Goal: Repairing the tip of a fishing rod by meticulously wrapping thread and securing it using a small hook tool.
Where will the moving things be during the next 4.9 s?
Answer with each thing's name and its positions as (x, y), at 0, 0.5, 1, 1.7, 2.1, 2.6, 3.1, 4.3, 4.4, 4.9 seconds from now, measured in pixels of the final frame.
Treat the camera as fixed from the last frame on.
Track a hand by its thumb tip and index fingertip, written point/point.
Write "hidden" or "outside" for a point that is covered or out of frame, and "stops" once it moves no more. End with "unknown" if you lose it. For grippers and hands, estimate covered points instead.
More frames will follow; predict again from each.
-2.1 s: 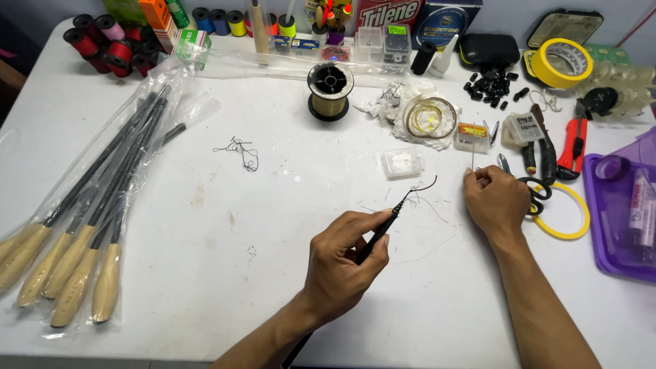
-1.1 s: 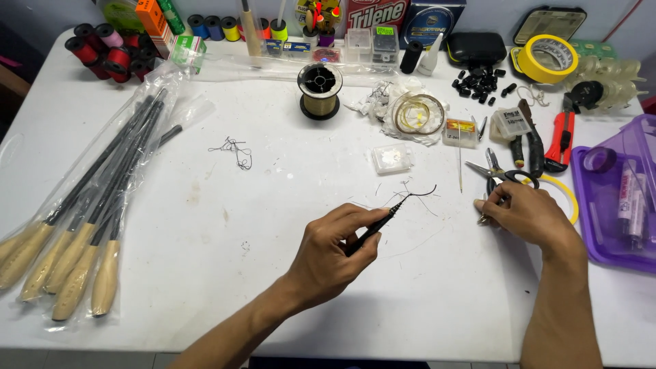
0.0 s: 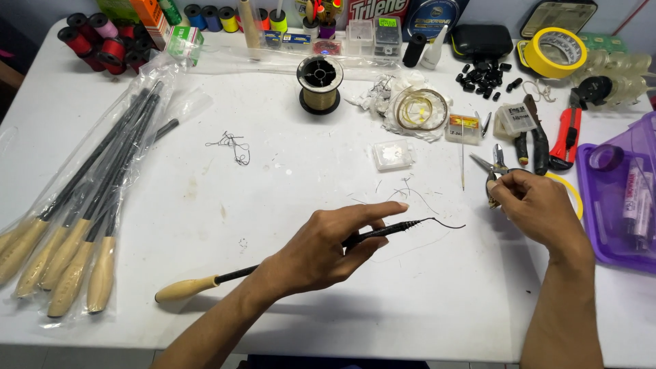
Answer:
black fishing rod with wooden handle: (297, 255) (293, 256) (263, 244) (240, 147) (239, 132) (237, 124) (237, 125) (241, 126) stops
metal nail clipper: (493, 200) (492, 198) (476, 177) (471, 145) (456, 150) (446, 147) (442, 145) (445, 150) (445, 150) (450, 141)
left hand: (379, 239)/(400, 209) (376, 238)/(402, 224) (381, 230)/(387, 216) (383, 154)/(392, 138) (377, 142)/(389, 130) (372, 127)/(382, 127) (373, 129)/(381, 124) (374, 131)/(377, 127) (374, 132)/(379, 126) (379, 132)/(384, 125)
right hand: (495, 189)/(496, 205) (492, 186)/(494, 200) (482, 166)/(479, 183) (480, 155)/(504, 104) (460, 164)/(485, 118) (444, 164)/(473, 117) (438, 164)/(468, 120) (442, 168)/(471, 123) (443, 168)/(473, 123) (447, 156)/(479, 117)

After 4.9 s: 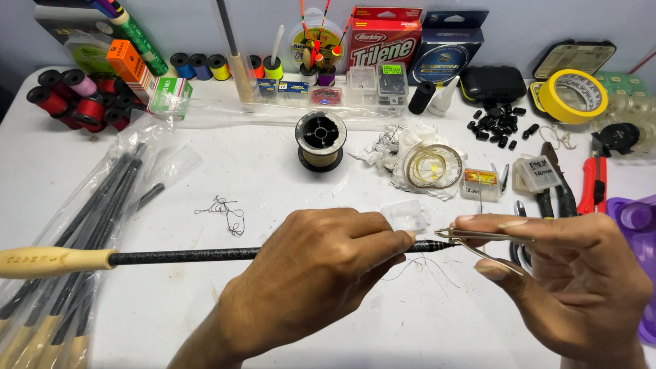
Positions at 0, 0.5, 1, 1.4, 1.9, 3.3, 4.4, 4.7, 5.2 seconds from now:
black fishing rod with wooden handle: (231, 254) (235, 259) (207, 280) (190, 351) outside (380, 340) (374, 343) stops
metal nail clipper: (479, 238) (497, 230) (549, 241) (482, 256) (478, 275) stops
left hand: (398, 252)/(404, 245) (403, 261)/(409, 243) (383, 262)/(390, 244) (343, 301)/(342, 271) (434, 342)/(430, 314) (390, 354)/(387, 333) (381, 362)/(382, 337) (374, 354)/(381, 346) (369, 358)/(384, 341)
right hand: (482, 274)/(524, 234) (503, 267)/(538, 214) (572, 263)/(544, 254) (472, 252)/(482, 263) (486, 294)/(464, 263) (493, 350)/(494, 346) (492, 332)/(490, 329) stops

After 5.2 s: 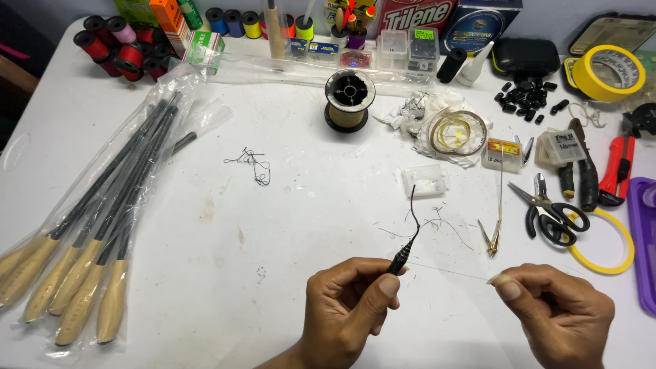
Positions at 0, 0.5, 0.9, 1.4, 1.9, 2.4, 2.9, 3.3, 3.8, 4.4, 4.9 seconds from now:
black fishing rod with wooden handle: (393, 270) (393, 270) (392, 277) (388, 277) (385, 279) (390, 282) (393, 277) (393, 287) (380, 315) (373, 329) (364, 329)
left hand: (391, 281)/(404, 273) (387, 277)/(404, 274) (396, 290)/(389, 284) (397, 289)/(382, 282) (401, 290)/(383, 279) (406, 294)/(394, 278) (394, 288)/(397, 274) (392, 279)/(415, 281) (407, 288)/(412, 282) (428, 299)/(419, 290) (420, 284)/(417, 291)
right hand: (503, 281)/(501, 279) (501, 280)/(498, 278) (499, 280)/(497, 279) (500, 277)/(497, 274) (494, 282)/(490, 280) (488, 287)/(485, 287) (485, 287)/(481, 287) (483, 290)/(478, 292) (483, 293)/(478, 296) (480, 300)/(475, 303) (469, 296)/(468, 303)

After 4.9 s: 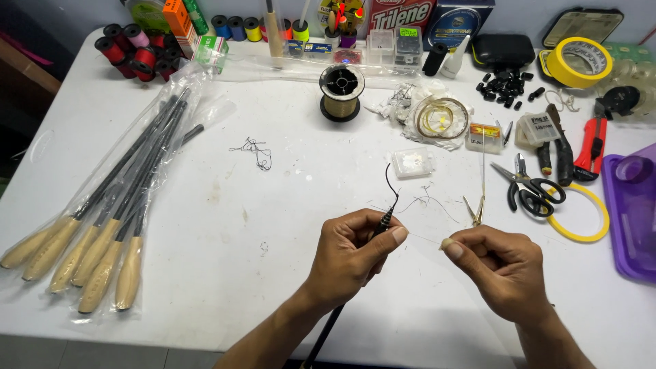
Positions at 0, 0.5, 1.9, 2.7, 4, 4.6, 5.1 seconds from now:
black fishing rod with wooden handle: (356, 272) (345, 274) (338, 271) (342, 273) (341, 274) (337, 270) (343, 266)
thin metal hook tool: (484, 171) (484, 173) (446, 174) (436, 254) (433, 254) (457, 176) (455, 177)
left hand: (402, 231)/(400, 238) (390, 224)/(388, 231) (380, 226)/(379, 231) (386, 234)/(387, 235) (385, 235)/(385, 237) (377, 225)/(375, 230) (381, 222)/(380, 227)
right hand: (449, 247)/(449, 255) (490, 158)/(499, 162) (453, 178)/(458, 180) (453, 258)/(462, 256) (449, 256)/(457, 253) (467, 182)/(469, 186) (466, 182)/(467, 185)

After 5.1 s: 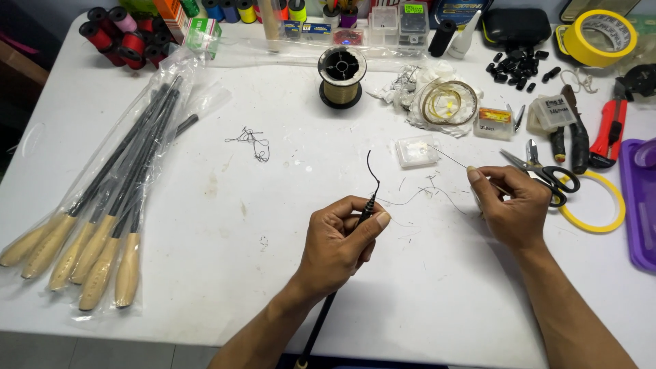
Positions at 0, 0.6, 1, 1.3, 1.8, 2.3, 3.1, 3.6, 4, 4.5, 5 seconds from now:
black fishing rod with wooden handle: (344, 264) (346, 264) (350, 263) (352, 254) (356, 242) (357, 240) (361, 229) (360, 225) (362, 221) (359, 220) (361, 230)
left hand: (385, 218)/(383, 223) (387, 216)/(384, 223) (389, 216)/(387, 225) (390, 216)/(386, 225) (389, 214)/(385, 225) (388, 214)/(384, 223) (388, 215)/(386, 224) (386, 213)/(382, 222) (385, 213)/(381, 219) (383, 211)/(379, 217) (374, 202)/(384, 198)

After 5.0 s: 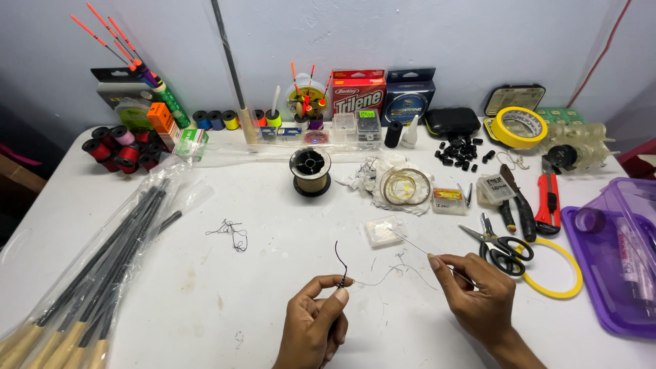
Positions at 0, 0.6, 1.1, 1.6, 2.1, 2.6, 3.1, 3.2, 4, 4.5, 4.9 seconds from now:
black fishing rod with wooden handle: (333, 320) (333, 342) (333, 349) (331, 350) (330, 352) (330, 354) (329, 356) (328, 357) (339, 356) (332, 351) (331, 350)
thin metal hook tool: (427, 253) (429, 293) (400, 326) (398, 326) (399, 324) (401, 326) (409, 321) (420, 305) (450, 221) (448, 232) (448, 232)
left hand: (343, 291)/(354, 285) (312, 288)/(350, 282) (310, 294)/(350, 283) (310, 296)/(347, 284) (310, 296)/(348, 285) (310, 296)/(348, 285) (310, 296)/(344, 282) (313, 300)/(342, 283) (368, 321)/(358, 329) (360, 317)/(356, 315) (351, 306)/(353, 301)
right hand: (434, 262)/(437, 261) (450, 306)/(458, 305) (421, 334)/(430, 330) (421, 334)/(430, 332) (424, 333)/(432, 329) (424, 335)/(434, 331) (434, 328)/(443, 325) (444, 315)/(453, 310) (452, 225)/(460, 234) (437, 264)/(457, 267) (441, 274)/(453, 280)

